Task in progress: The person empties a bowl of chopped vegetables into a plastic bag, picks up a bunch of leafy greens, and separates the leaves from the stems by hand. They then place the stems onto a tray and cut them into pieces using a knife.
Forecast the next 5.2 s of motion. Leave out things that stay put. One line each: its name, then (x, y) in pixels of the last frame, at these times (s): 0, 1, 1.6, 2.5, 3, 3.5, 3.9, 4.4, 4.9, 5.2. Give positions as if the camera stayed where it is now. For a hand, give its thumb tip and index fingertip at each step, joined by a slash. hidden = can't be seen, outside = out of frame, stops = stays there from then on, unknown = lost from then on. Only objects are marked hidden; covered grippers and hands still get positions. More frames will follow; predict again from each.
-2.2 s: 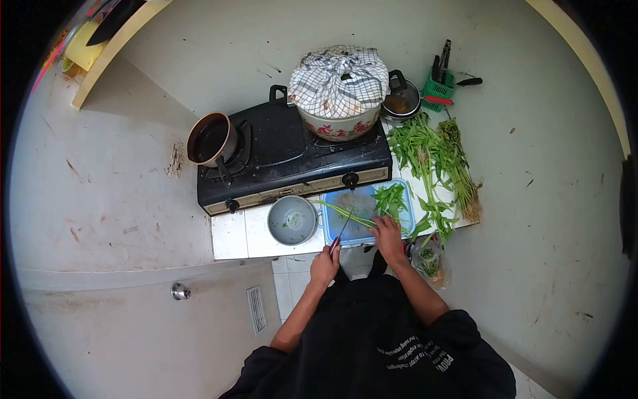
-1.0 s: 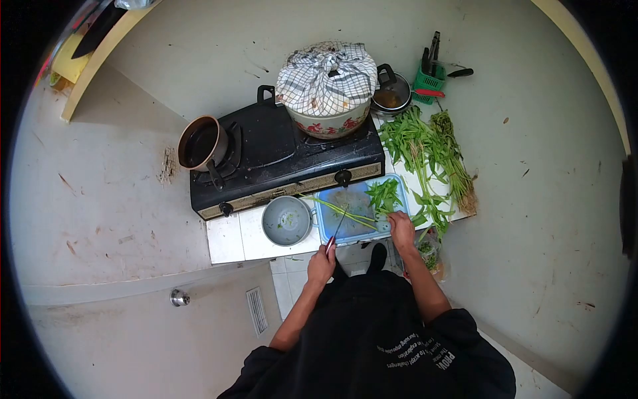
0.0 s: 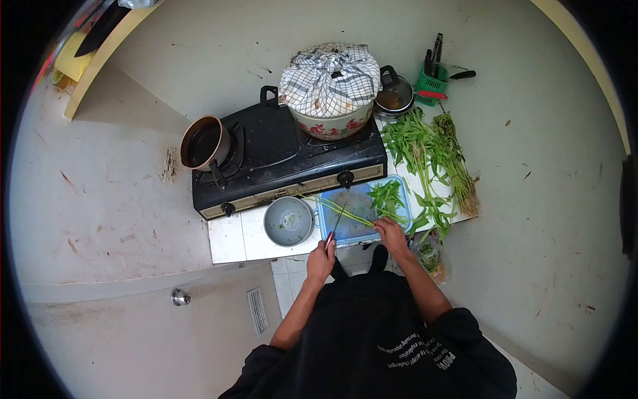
red-handled knife: (335, 226) (344, 231) (346, 227) (344, 234) (336, 235) (324, 240) (325, 240) (320, 233) (325, 236) (332, 233)
green vegetable stems: (347, 213) (348, 213) (343, 211) (342, 210) (337, 209) (336, 208) (344, 207) (339, 209) (330, 209) (337, 215)
left hand: (333, 242)/(327, 247) (340, 246)/(333, 248) (344, 243)/(337, 245) (341, 251)/(333, 254) (333, 254)/(330, 250) (324, 259)/(321, 262) (323, 258)/(319, 264) (320, 248)/(315, 254) (326, 252)/(321, 256) (329, 251)/(323, 256)
right hand: (376, 228)/(374, 222) (377, 226)/(375, 224) (366, 222)/(364, 218) (368, 222)/(367, 218) (363, 219)/(365, 211) (356, 215)/(354, 212) (374, 218)/(372, 213) (360, 217)/(356, 213) (346, 217)/(345, 214) (360, 224)/(357, 219)

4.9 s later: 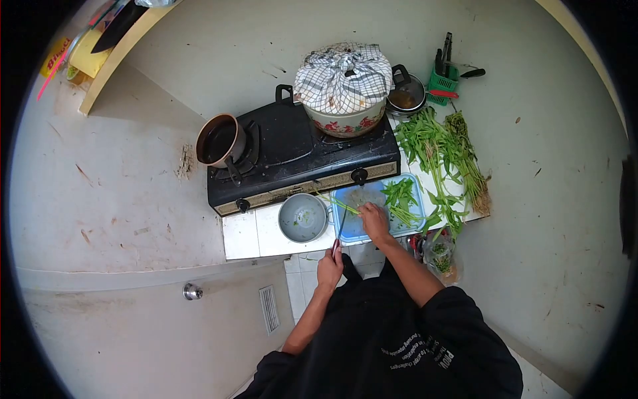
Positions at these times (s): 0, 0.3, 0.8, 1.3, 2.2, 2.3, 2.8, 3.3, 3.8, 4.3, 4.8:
red-handled knife: (339, 232) (346, 230) (352, 228) (350, 229) (351, 225) (352, 222) (356, 231) (349, 229) (332, 233) (330, 238) (343, 226)
green vegetable stems: (344, 205) (351, 212) (354, 213) (352, 212) (354, 210) (352, 207) (350, 204) (350, 204) (346, 202) (366, 211) (360, 206)
left hand: (339, 248)/(334, 253) (343, 247)/(337, 252) (349, 247)/(341, 252) (346, 248)/(339, 253) (348, 243)/(341, 247) (350, 239)/(342, 243) (352, 249)/(346, 250) (346, 246)/(341, 250) (332, 247)/(329, 251) (324, 256)/(321, 257) (339, 241)/(337, 244)
right hand: (360, 214)/(359, 211) (373, 221)/(371, 216) (375, 220)/(371, 217) (374, 221)/(371, 217) (374, 220)/(372, 217) (377, 221)/(375, 218) (387, 224)/(387, 218) (409, 217)/(409, 211) (349, 211)/(349, 202) (381, 221)/(378, 215) (366, 216)/(365, 209)

